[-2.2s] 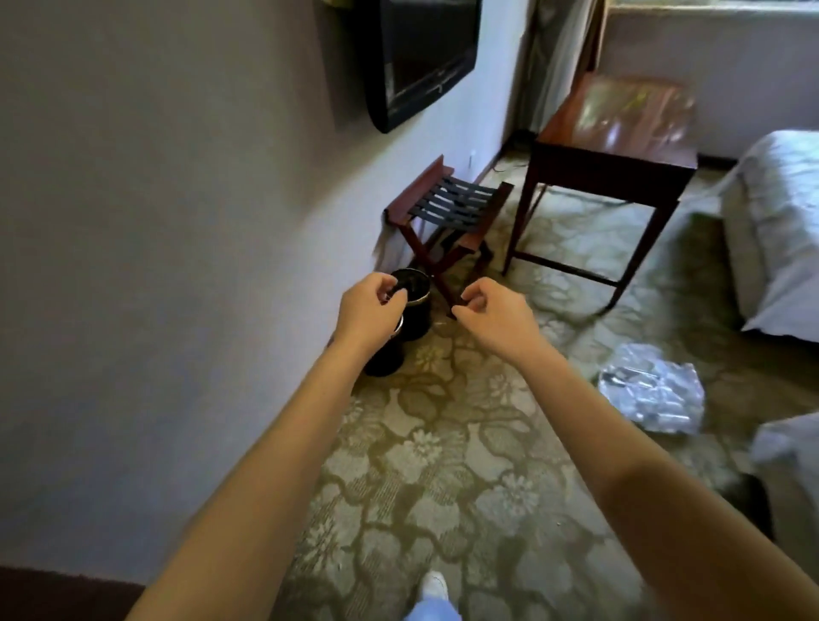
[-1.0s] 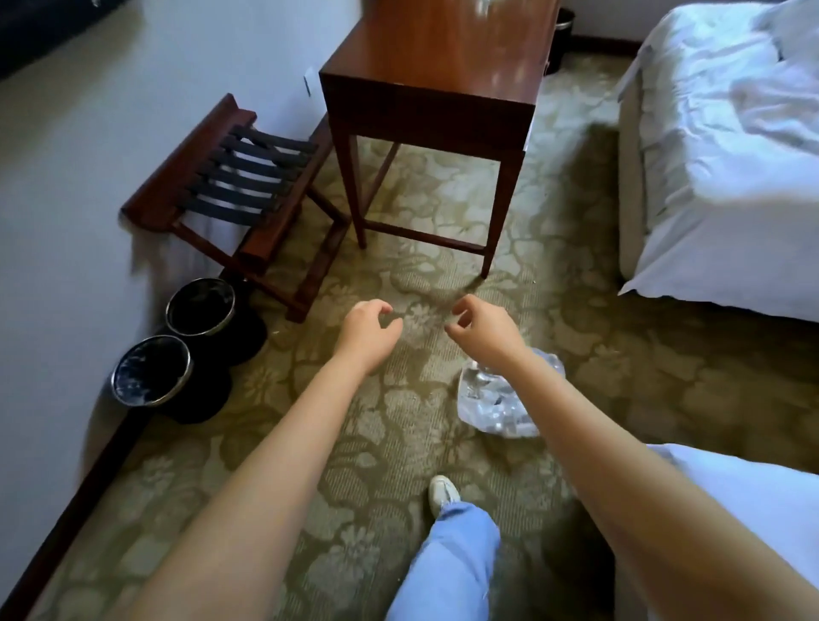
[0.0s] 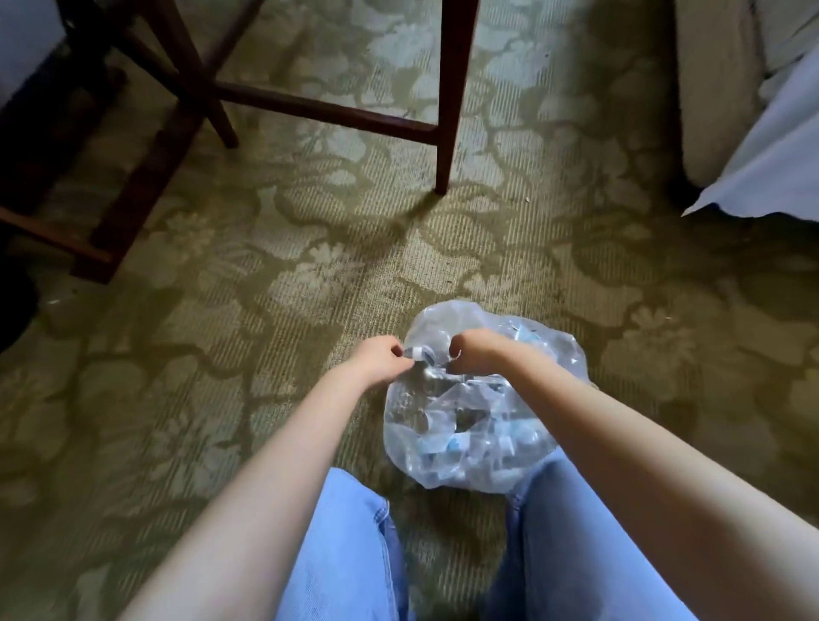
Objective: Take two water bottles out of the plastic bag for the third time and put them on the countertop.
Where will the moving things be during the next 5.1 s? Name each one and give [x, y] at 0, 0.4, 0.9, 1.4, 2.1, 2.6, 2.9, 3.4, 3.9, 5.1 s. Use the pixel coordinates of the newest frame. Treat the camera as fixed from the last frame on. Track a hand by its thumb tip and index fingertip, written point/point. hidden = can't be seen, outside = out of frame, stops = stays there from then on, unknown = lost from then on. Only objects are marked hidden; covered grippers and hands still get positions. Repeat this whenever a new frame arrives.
clear water bottle with white cap: [458, 362] [458, 362] [458, 369] [418, 365] [381, 336] [359, 352] [358, 356] [320, 319] outside hidden
clear water bottle with white cap: [454, 443] [454, 443] [454, 443] [454, 443] [454, 443] [445, 442] [431, 409] [409, 347] [285, 131] hidden
left hand: [412, 362]/[404, 361] [401, 353]/[390, 343] [397, 356]/[388, 345] [382, 343]/[377, 325] [367, 313]/[349, 312] [368, 333]/[339, 319] [368, 336]/[338, 319] [336, 302]/[295, 284] [62, 119]/outside unknown
right hand: [448, 366]/[462, 367] [439, 360]/[457, 326] [434, 382]/[425, 361] [420, 376]/[415, 347] [420, 362]/[415, 339] [429, 447]/[427, 441] [405, 414]/[412, 366] [390, 358]/[410, 319] [261, 203]/[331, 114] unknown

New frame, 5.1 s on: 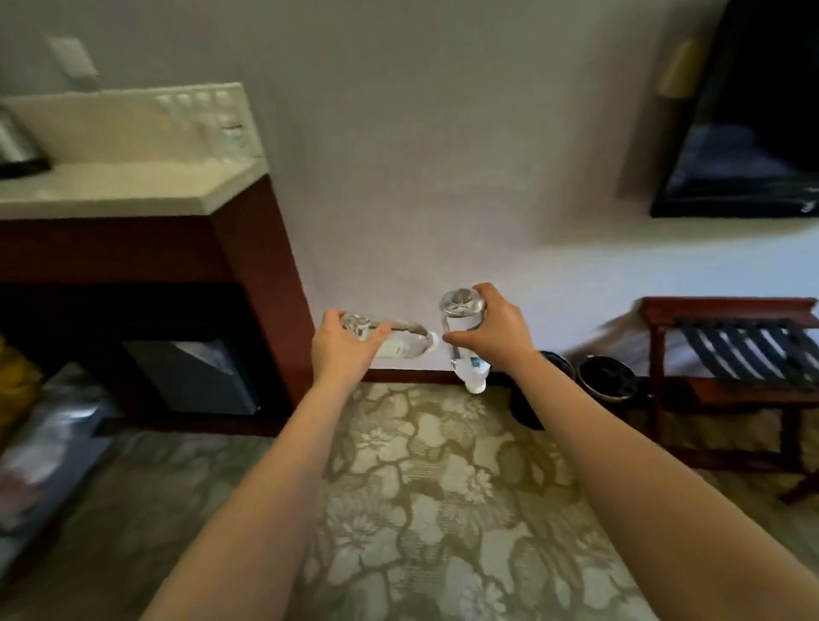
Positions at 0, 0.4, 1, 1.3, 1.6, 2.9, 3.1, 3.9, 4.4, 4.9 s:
clear water bottle with white cap: [386, 337] [164, 259] [35, 157] [29, 148] [65, 149] [119, 173] [112, 163] [126, 137] [140, 137] [140, 135]
clear water bottle with white cap: [466, 337] [230, 237] [103, 144] [86, 142] [105, 151] [151, 172] [146, 160] [147, 135] [160, 137] [160, 134]
left hand: [387, 319]/[348, 312] [162, 247]/[123, 246] [45, 153]/[1, 138] [41, 150]/[7, 133] [80, 158]/[58, 137] [134, 158]/[130, 160] [125, 144]/[127, 141] [127, 139]/[125, 131] [142, 154]/[145, 152] [139, 149]/[137, 159]
right hand: [441, 334]/[465, 298] [218, 248]/[224, 210] [90, 157]/[94, 121] [82, 161]/[80, 126] [115, 166]/[99, 139] [134, 160]/[157, 156] [129, 148]/[144, 140] [136, 134]/[154, 110] [155, 154]/[170, 159] [155, 153]/[165, 158]

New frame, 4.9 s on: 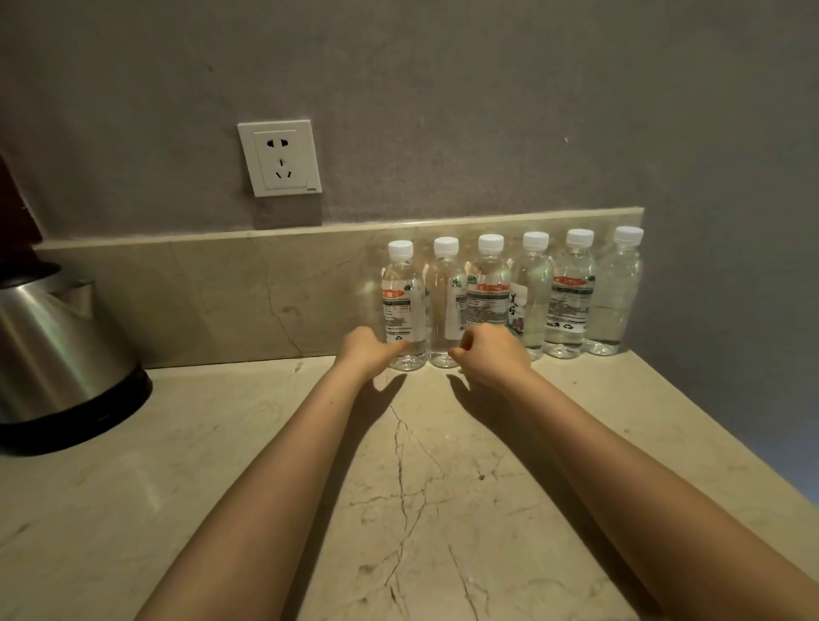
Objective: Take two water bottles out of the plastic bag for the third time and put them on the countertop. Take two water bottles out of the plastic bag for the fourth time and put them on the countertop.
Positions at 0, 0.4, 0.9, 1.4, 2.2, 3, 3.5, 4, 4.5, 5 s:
left hand: [408, 341]/[390, 357] [419, 293]/[415, 287] [663, 356]/[642, 338] outside unknown
right hand: [450, 347]/[461, 355] [457, 316]/[464, 319] [743, 380]/[750, 382] outside unknown

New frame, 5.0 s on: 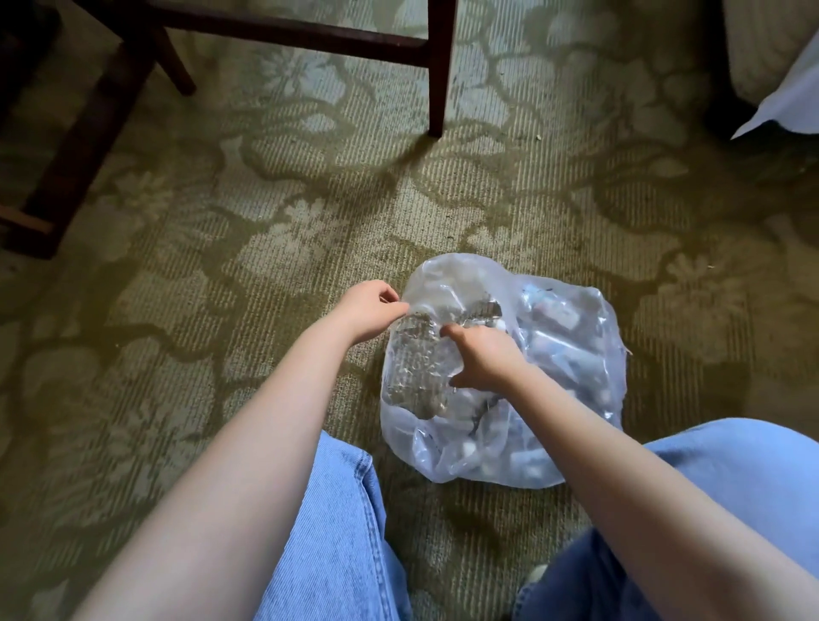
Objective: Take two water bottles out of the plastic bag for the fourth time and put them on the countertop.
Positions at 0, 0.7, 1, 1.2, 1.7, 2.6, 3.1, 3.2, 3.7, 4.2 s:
clear water bottle with white cap: [471, 365] [435, 271] [407, 312] [375, 324] [340, 335] [348, 337] [30, 92] hidden hidden hidden
clear water bottle with white cap: hidden hidden hidden hidden hidden [419, 346] [271, 23] hidden hidden hidden
left hand: [409, 303]/[402, 302] [394, 242]/[369, 236] [378, 262]/[351, 290] [361, 270]/[332, 287] [346, 313]/[325, 306] [355, 308]/[342, 300] outside unknown
right hand: [453, 376]/[444, 327] [485, 249]/[492, 252] [450, 299]/[450, 306] [434, 331]/[436, 342] [500, 350]/[495, 340] [410, 333]/[426, 305] outside unknown

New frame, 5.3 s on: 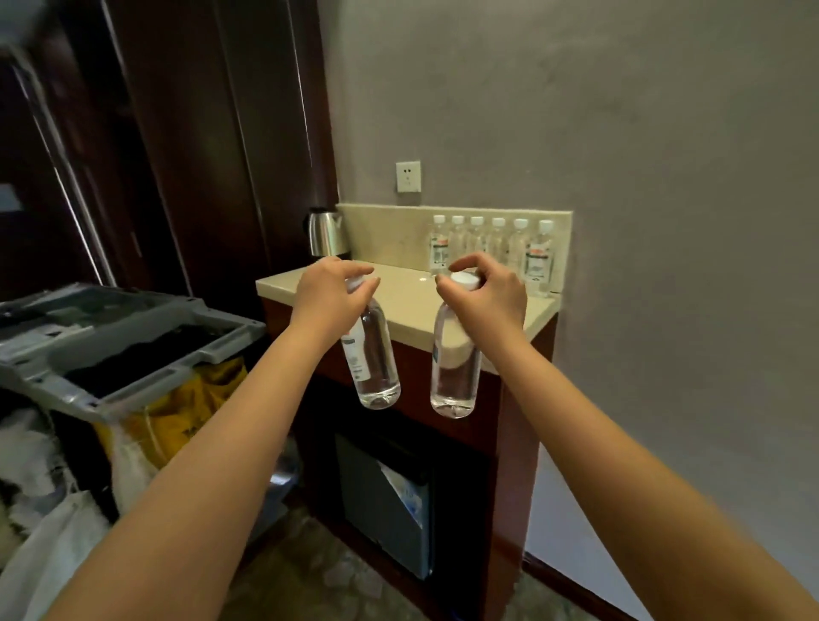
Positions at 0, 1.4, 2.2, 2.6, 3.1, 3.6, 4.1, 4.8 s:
clear water bottle with white cap: [369, 348] [387, 252] [388, 253] [386, 248] [401, 247] [412, 246] [400, 240] [400, 240]
clear water bottle with white cap: [457, 348] [412, 253] [412, 256] [410, 249] [420, 247] [426, 246] [415, 242] [415, 242]
left hand: [377, 276]/[371, 266] [392, 224]/[389, 220] [390, 264]/[392, 259] [388, 258]/[386, 251] [400, 258]/[397, 252] [410, 260]/[406, 261] [392, 247]/[391, 255] [462, 271]/[469, 274]
right hand: [440, 279]/[447, 270] [399, 220]/[413, 226] [399, 274]/[414, 255] [393, 261]/[417, 252] [408, 263]/[422, 268] [416, 262]/[427, 265] [409, 256]/[413, 258] [472, 288]/[484, 289]

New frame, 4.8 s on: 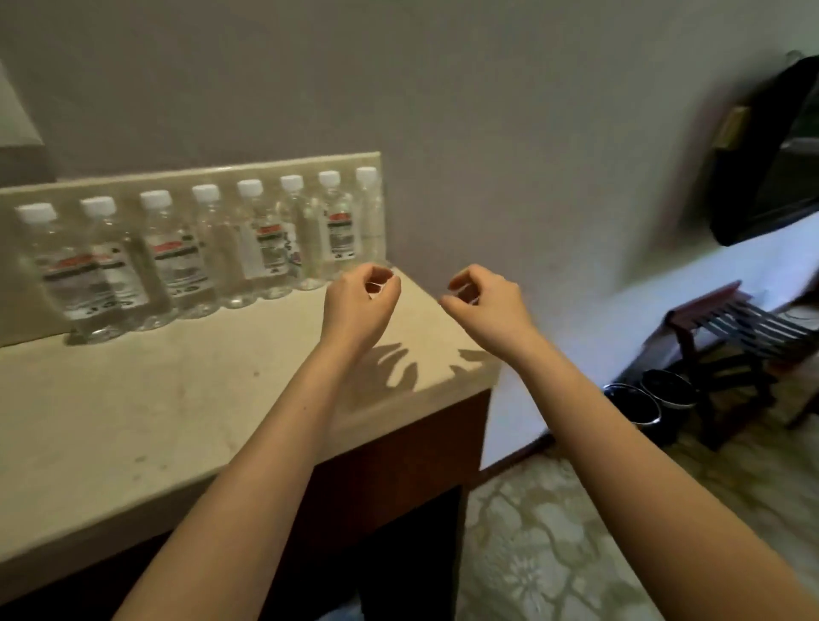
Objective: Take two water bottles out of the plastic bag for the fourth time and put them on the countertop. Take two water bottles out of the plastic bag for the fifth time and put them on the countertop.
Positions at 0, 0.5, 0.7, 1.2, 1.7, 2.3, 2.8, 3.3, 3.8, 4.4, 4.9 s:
left hand: [394, 277]/[394, 277] [741, 323]/[725, 317] [792, 351]/[775, 342] outside outside outside outside outside outside outside outside
right hand: [440, 295]/[447, 289] [797, 346]/[798, 345] outside outside outside outside outside outside outside outside outside

